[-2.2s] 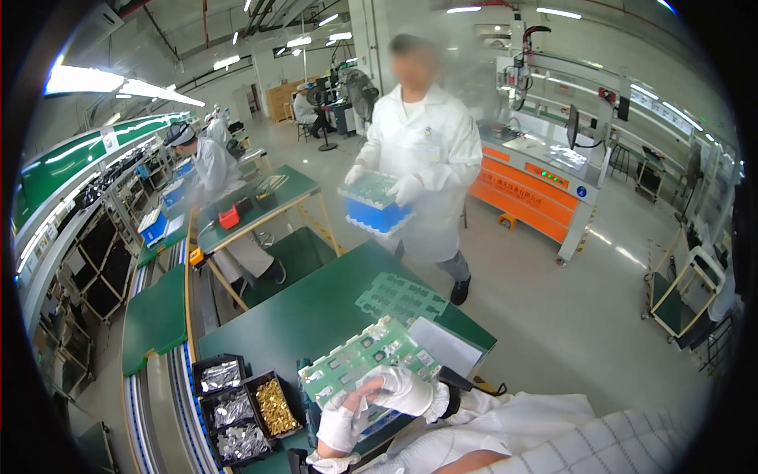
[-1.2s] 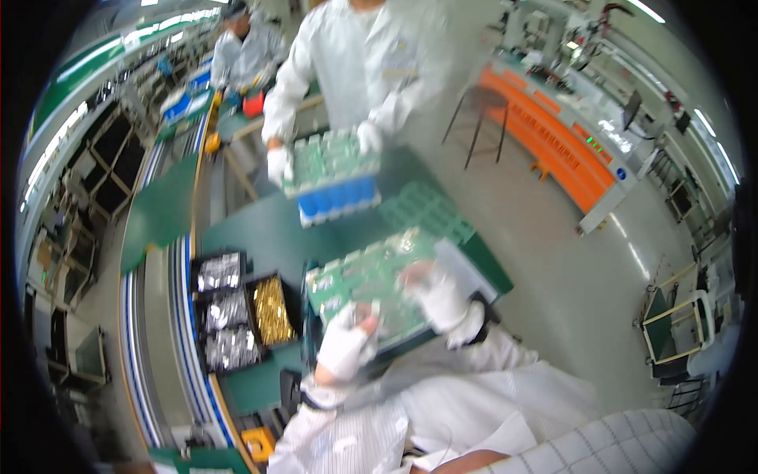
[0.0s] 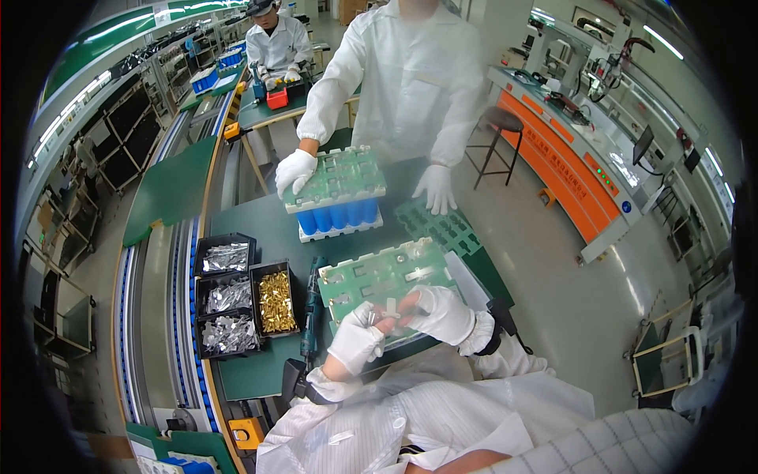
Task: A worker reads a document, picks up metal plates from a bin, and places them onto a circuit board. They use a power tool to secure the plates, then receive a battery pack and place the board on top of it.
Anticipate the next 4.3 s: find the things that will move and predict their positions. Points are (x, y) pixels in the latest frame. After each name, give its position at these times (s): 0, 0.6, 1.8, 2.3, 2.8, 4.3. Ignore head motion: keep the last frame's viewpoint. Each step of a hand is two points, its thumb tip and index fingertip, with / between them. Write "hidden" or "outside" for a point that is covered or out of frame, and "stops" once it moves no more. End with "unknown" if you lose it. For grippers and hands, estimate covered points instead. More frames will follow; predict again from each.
bunch of small silver metal plates: (391, 309) (390, 306) (388, 310) (387, 312) (399, 322) hidden
left hand: (392, 320)/(387, 318) (394, 320)/(392, 310) (387, 326)/(387, 312) (386, 328)/(385, 312) (400, 327)/(401, 316) (343, 310)/(364, 315)
right hand: (404, 324)/(404, 311) (407, 313)/(406, 306) (472, 217)/(471, 220) (538, 250)/(531, 248) (410, 328)/(408, 319) (442, 285)/(441, 278)

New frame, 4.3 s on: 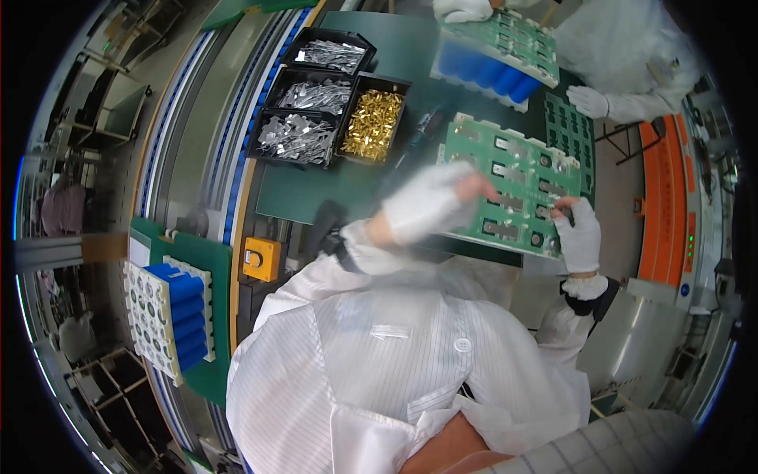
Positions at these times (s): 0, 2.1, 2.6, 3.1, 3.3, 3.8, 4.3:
bunch of small silver metal plates: hidden (457, 131) (522, 197) (508, 176) (512, 176) (522, 195) (517, 193)
left hand: (479, 177)/(487, 195) (456, 111)/(451, 115) (522, 218)/(517, 228) (501, 191)/(505, 193) (505, 192)/(505, 191) (514, 206)/(515, 203) (521, 199)/(521, 201)
right hand: (557, 214)/(561, 207) (540, 199)/(544, 189) (540, 207)/(545, 201) (553, 163)/(549, 156) (553, 162)/(551, 160) (527, 214)/(532, 203) (551, 240)/(551, 235)

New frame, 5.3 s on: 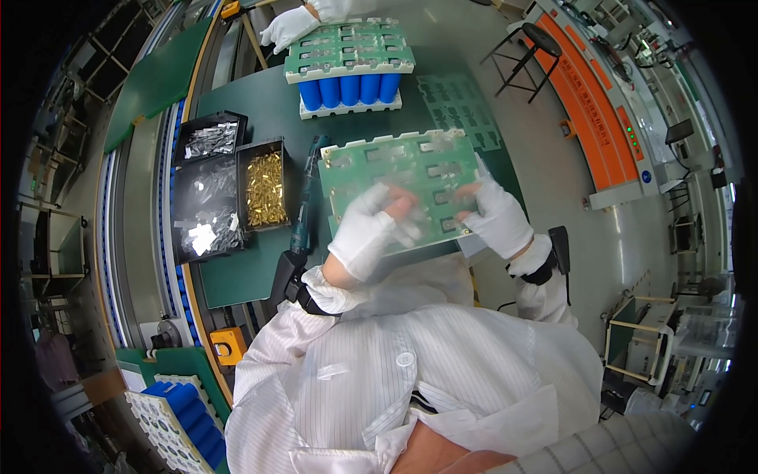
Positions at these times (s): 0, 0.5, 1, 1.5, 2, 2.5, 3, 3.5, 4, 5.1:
white paper document in plastic sleeve: (474, 243) (498, 212) (576, 132) (412, 192) (416, 198) stops
left hand: (407, 199)/(413, 200) (277, 227)/(289, 227) (278, 232)/(272, 226) (265, 209)/(258, 207) (334, 210)/(328, 200) (353, 228)/(352, 216) (401, 300)/(406, 278) (263, 252)/(250, 253) (198, 128)/(190, 150) (223, 240)/(220, 239)
right hand: (467, 208)/(468, 195) (492, 249)/(480, 268) (590, 201)/(586, 195) (468, 180)/(468, 159) (302, 323)/(267, 307) (312, 335)/(292, 330) (283, 284)/(282, 277) (328, 215)/(322, 203) (395, 150)/(398, 151) (482, 113)/(486, 120)

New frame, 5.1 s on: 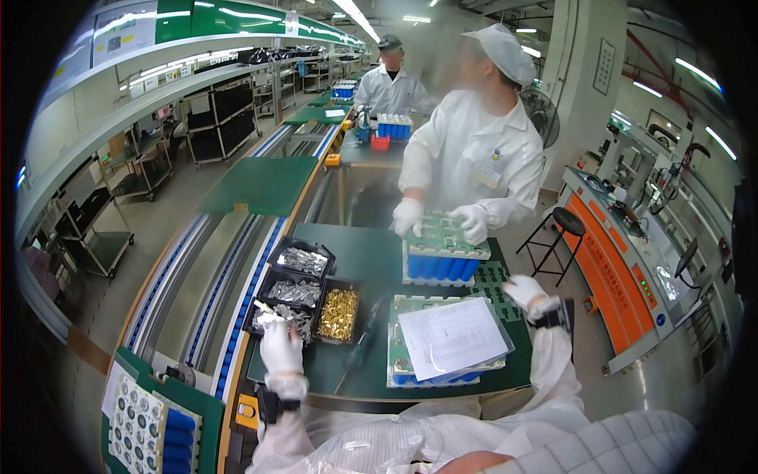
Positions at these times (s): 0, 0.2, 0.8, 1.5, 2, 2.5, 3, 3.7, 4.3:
green slotted template sheet: (495, 290) (495, 290) (495, 290) (495, 290) (495, 290) (495, 290) (503, 311) (510, 348) (513, 343)
left hand: (291, 331)/(289, 328) (323, 371)/(322, 363) (355, 383)/(344, 364) (363, 360)/(347, 349) stops
right hand: (504, 286)/(507, 292) (513, 323)/(525, 320) (512, 312)/(523, 313) (506, 312)/(520, 307) (511, 313)/(522, 309) (511, 315)/(523, 310) (517, 341)/(529, 334) (523, 376)/(537, 364) (493, 322)/(503, 315)

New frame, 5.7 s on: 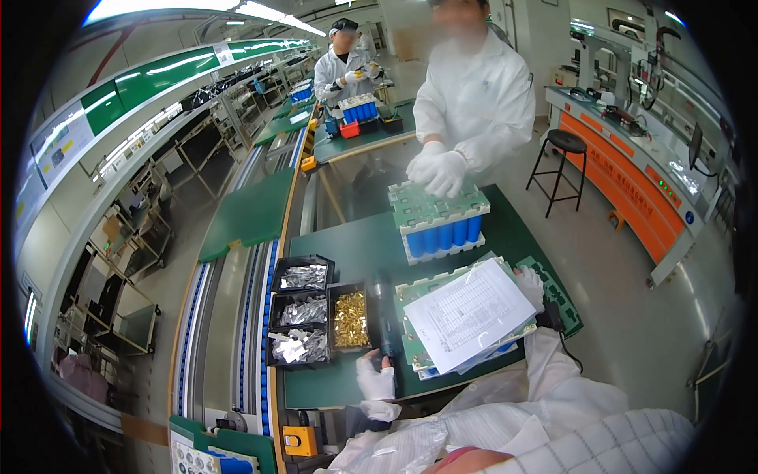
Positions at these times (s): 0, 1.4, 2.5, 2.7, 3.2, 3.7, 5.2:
right hand: (516, 276)/(519, 272) (513, 277)/(516, 271) (542, 270)/(541, 265) (522, 306)/(522, 297) (521, 322)/(524, 306) (526, 337)/(526, 323) (492, 363)/(491, 354)

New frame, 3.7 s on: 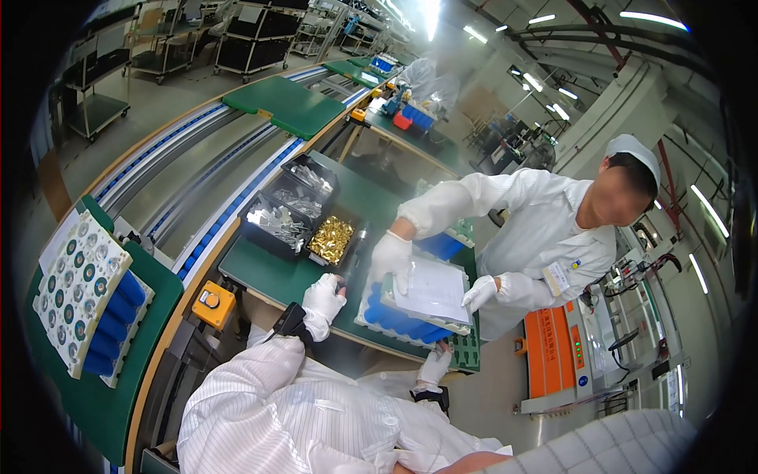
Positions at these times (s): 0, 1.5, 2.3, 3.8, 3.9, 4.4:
green slotted template sheet: (454, 225) (454, 225) (454, 225) (504, 460) outside outside
left hand: (343, 290)/(339, 282) (340, 294)/(340, 285) (338, 299)/(335, 288) (322, 283)/(324, 278) (324, 284)/(326, 279) (319, 281)/(320, 275)
right hand: (434, 352)/(440, 342) (404, 351)/(408, 345) (478, 265)/(477, 265) (541, 449)/(535, 452) outside outside

